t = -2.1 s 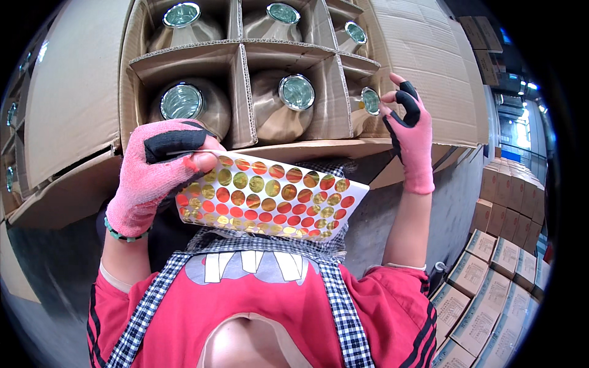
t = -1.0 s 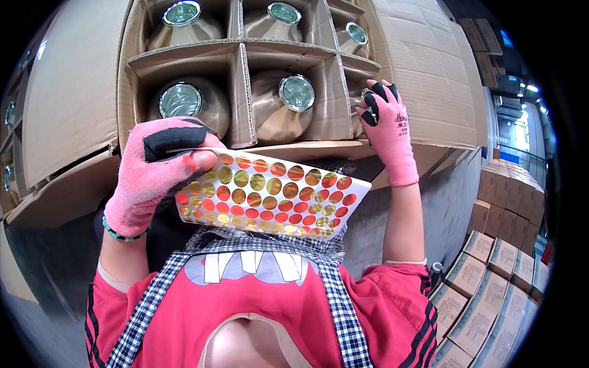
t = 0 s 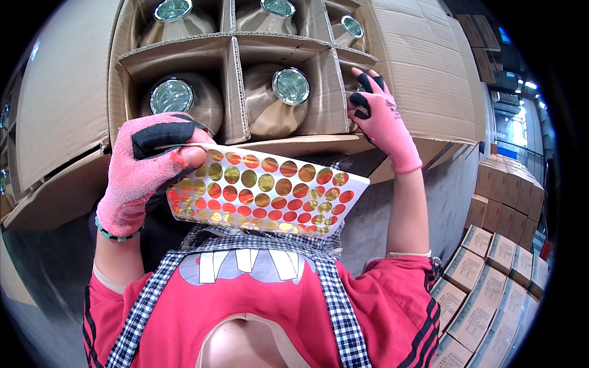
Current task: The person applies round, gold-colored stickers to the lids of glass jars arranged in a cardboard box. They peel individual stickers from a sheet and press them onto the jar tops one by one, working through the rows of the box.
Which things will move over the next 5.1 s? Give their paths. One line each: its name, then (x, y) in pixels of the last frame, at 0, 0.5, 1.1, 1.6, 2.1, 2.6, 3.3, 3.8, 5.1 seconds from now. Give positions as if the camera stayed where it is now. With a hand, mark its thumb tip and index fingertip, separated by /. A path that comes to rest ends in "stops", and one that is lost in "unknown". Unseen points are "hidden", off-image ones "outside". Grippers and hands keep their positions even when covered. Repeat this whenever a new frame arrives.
sheet of round gold stickers: (263, 191) (263, 191) (270, 156) (261, 160) (280, 219) (269, 190) (265, 156) (263, 157) (302, 206)
round gold sticker: hidden hidden hidden (347, 139) (295, 121) (263, 112) (263, 112) (263, 112) hidden
left hand: (199, 160)/(205, 148) (198, 162)/(202, 145) (195, 158)/(198, 122) (198, 150)/(200, 122) (243, 208)/(256, 195) (221, 179)/(235, 158) (212, 160)/(216, 131) (198, 157)/(205, 130) (262, 209)/(285, 184)
right hand: (352, 112)/(357, 106) (396, 118)/(411, 103) (344, 165)/(356, 152) (351, 153)/(359, 147) (281, 110)/(279, 103) (328, 157)/(346, 118) (347, 159)/(358, 142) (351, 145)/(361, 137) (171, 99)/(161, 82)

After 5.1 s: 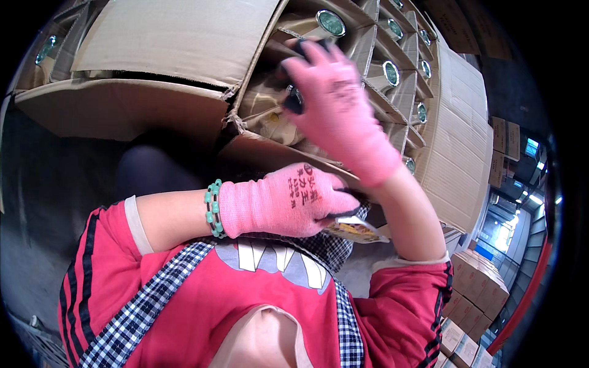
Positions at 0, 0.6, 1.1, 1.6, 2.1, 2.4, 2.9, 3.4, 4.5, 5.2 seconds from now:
sheet of round gold stickers: (354, 228) (358, 174) (357, 172) (355, 179) (362, 182) (353, 171) (356, 168) (351, 160) (355, 156) (353, 178)
left hand: (320, 219)/(350, 208) (319, 138)/(332, 123) (317, 133)/(330, 116) (321, 137)/(332, 127) (323, 138)/(336, 124) (321, 135)/(332, 123) (323, 121)/(328, 116) (330, 129)/(333, 117) (332, 129)/(333, 120) (336, 150)/(335, 146)
right hand: (294, 94)/(296, 76) (414, 181)/(424, 174) (413, 174)/(420, 165) (419, 113)/(423, 110) (429, 103)/(431, 96) (393, 166)/(404, 154) (404, 165)/(409, 148) (394, 159)/(407, 156) (398, 168)/(409, 158) (371, 78)/(370, 62)

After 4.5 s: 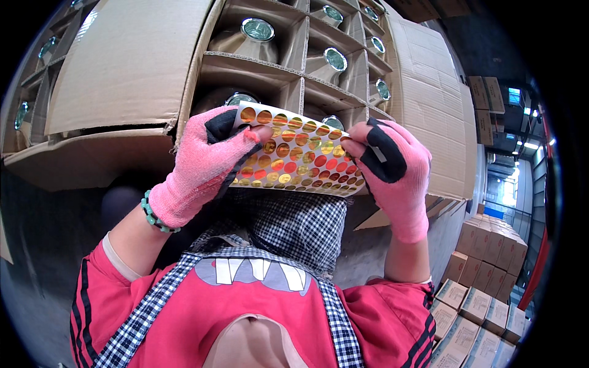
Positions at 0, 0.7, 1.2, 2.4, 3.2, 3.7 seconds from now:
sheet of round gold stickers: (298, 153) (302, 175) (303, 154) (306, 193) (302, 155) (304, 167)
left hand: (264, 134)/(268, 125) (276, 153)/(277, 148) (270, 139)/(273, 130) (287, 179)/(298, 160) (270, 136)/(278, 128) (259, 142)/(263, 116)
right hand: (351, 153)/(359, 138) (320, 70)/(315, 54) (351, 121)/(360, 107) (262, 39)/(272, 31) (336, 122)/(346, 89) (340, 144)/(348, 128)

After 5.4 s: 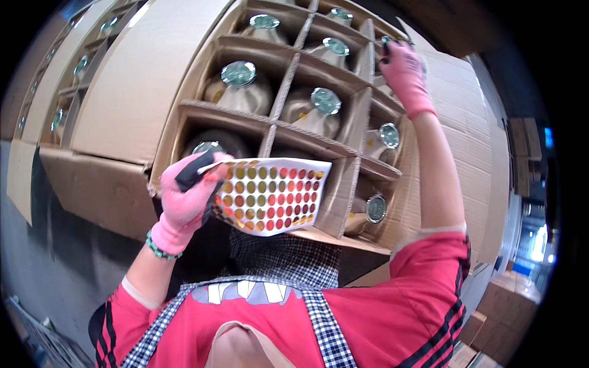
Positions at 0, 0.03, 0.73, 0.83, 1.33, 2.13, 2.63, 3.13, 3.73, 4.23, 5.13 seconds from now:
sheet of round gold stickers: (271, 195) (274, 195) (256, 193) (254, 194) (267, 190) (276, 189) (260, 191) (252, 190) (282, 187) (291, 191) (268, 194)
left hand: (225, 171)/(230, 161) (228, 171)/(231, 161) (222, 164)/(227, 154) (221, 166)/(227, 154) (218, 165)/(223, 155) (232, 162)/(238, 155) (228, 161)/(234, 153) (224, 162)/(232, 153) (239, 165)/(242, 158) (261, 168)/(260, 169) (235, 159)/(240, 151)
right hand: (384, 59)/(386, 53) (381, 53)/(386, 49) (273, 162)/(267, 145) (269, 168)/(263, 150) (286, 112)/(291, 98) (331, 37)/(329, 28) (264, 160)/(267, 146) (273, 169)/(258, 151) (269, 16)/(278, 10) (266, 24)/(261, 19) (263, 155)/(264, 141)

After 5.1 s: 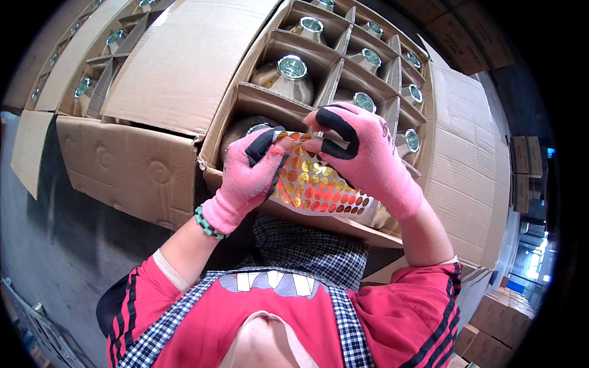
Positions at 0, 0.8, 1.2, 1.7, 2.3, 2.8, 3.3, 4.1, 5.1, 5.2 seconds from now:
sheet of round gold stickers: (317, 179) (325, 176) (322, 179) (327, 177) (316, 177) (310, 177) (337, 178) (336, 184) (324, 181) (321, 180)
left hand: (287, 144)/(289, 138) (279, 151)/(281, 144) (273, 159)/(274, 153) (279, 157)/(281, 150) (291, 147)/(293, 140) (295, 148)/(296, 142) (300, 160)/(300, 155) (301, 173)/(301, 165) (301, 149)/(307, 141) (303, 149)/(308, 141)
right hand: (318, 141)/(321, 129) (426, 49)/(426, 52) (402, 64)/(404, 64) (413, 59)/(413, 52) (316, 146)/(315, 134) (314, 143)/(314, 130) (393, 27)/(395, 30) (377, 28)/(377, 22) (313, 144)/(311, 128) (314, 143)/(314, 127)

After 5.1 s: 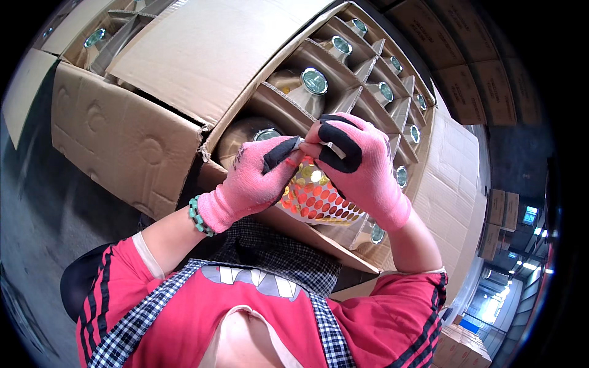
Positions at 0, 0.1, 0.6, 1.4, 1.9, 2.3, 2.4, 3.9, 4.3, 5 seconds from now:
sheet of round gold stickers: (315, 190) (313, 190) (333, 191) (325, 189) (316, 191) (146, 57) (146, 61) (76, 71) (85, 68) (68, 93)
left hand: (301, 157)/(307, 151) (303, 158)/(308, 151) (307, 169)/(306, 169) (305, 181)/(305, 176) (300, 160)/(299, 154) (112, 38)/(115, 41) (111, 39)/(115, 43) (61, 50)/(73, 41) (60, 68)/(67, 58) (43, 87)/(53, 80)
right hand: (314, 156)/(317, 142) (315, 155)/(320, 141) (360, 24)/(364, 25) (355, 23)/(357, 15) (358, 153)/(373, 120) (353, 251)/(374, 232) (356, 257)/(376, 240) (182, 141)/(196, 117) (211, 140)/(216, 126) (195, 137)/(197, 126)

